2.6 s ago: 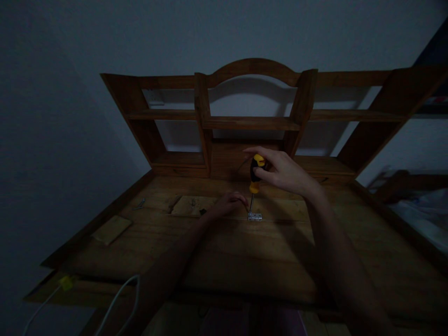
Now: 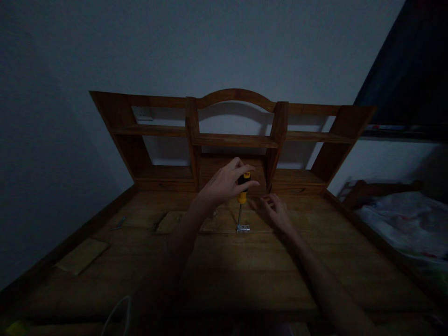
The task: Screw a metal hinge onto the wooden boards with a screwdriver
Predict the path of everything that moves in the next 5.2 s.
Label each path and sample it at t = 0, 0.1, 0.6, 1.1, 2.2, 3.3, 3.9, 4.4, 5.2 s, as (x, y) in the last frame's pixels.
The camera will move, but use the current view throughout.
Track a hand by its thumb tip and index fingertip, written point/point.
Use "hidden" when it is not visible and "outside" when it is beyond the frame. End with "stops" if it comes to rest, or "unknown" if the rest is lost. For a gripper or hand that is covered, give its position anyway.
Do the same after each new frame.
left hand: (258, 184)/(257, 172) (257, 183)/(256, 170) (256, 182)/(254, 172) (247, 179)/(255, 172) (252, 180)/(256, 173) (254, 179)/(249, 173) (257, 184)/(255, 179) (252, 182)/(251, 171) (247, 181)/(258, 175)
right hand: (263, 197)/(261, 197) (255, 210)/(253, 204) (254, 213)/(251, 208) stops

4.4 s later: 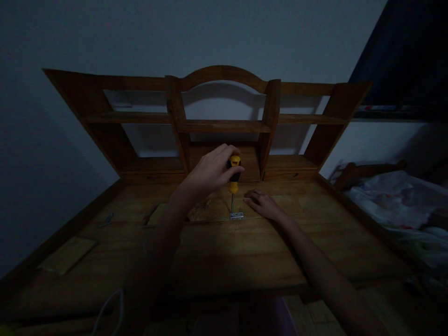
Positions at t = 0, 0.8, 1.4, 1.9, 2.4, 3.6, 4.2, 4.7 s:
left hand: (241, 169)/(241, 157) (237, 168)/(248, 161) (246, 167)/(242, 159) (242, 165)/(248, 157) (239, 165)/(249, 162) (240, 169)/(246, 165) (249, 173)/(245, 161) (245, 169)/(252, 159)
right hand: (247, 200)/(245, 199) (247, 200)/(245, 198) (247, 201)/(245, 198) (247, 201)/(244, 199) (247, 201)/(244, 199) (237, 223)/(234, 207) stops

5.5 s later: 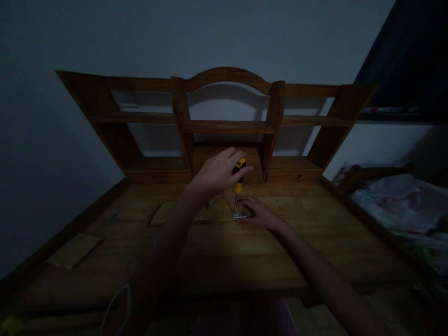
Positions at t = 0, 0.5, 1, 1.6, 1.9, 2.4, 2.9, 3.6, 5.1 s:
left hand: (251, 169)/(247, 159) (248, 171)/(252, 153) (249, 169)/(246, 156) (250, 170)/(248, 157) (245, 169)/(249, 157) (247, 170)/(248, 159) (244, 170)/(249, 164) (241, 171)/(250, 163) (238, 167)/(254, 162)

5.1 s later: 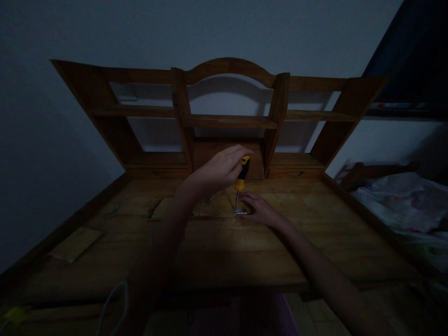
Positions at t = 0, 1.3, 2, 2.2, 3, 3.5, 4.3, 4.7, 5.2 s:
left hand: (240, 162)/(256, 157) (240, 162)/(256, 146) (241, 158)/(251, 156) (241, 159)/(248, 156) (246, 164)/(248, 155) (247, 160)/(249, 153) (236, 161)/(245, 155) (235, 157)/(247, 155) (234, 155)/(246, 154)

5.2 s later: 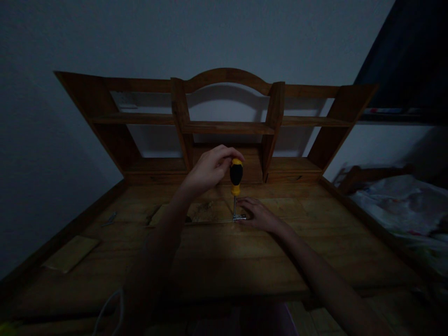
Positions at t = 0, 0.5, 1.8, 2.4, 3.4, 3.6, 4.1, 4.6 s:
left hand: (232, 161)/(244, 160) (244, 167)/(244, 163) (238, 166)/(241, 161) (236, 164)/(246, 163) (240, 166)/(243, 159) (239, 168)/(239, 161) (232, 164)/(243, 160) (242, 166)/(243, 161)

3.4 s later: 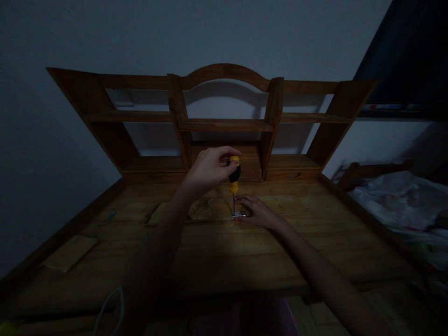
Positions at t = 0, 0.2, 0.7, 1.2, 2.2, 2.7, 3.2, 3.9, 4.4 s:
left hand: (239, 164)/(241, 157) (237, 166)/(238, 158) (230, 161)/(241, 158) (240, 163)/(241, 158) (236, 169)/(249, 160) (250, 171)/(246, 160) (247, 170)/(239, 162) (240, 172)/(251, 160) (242, 166)/(245, 157)

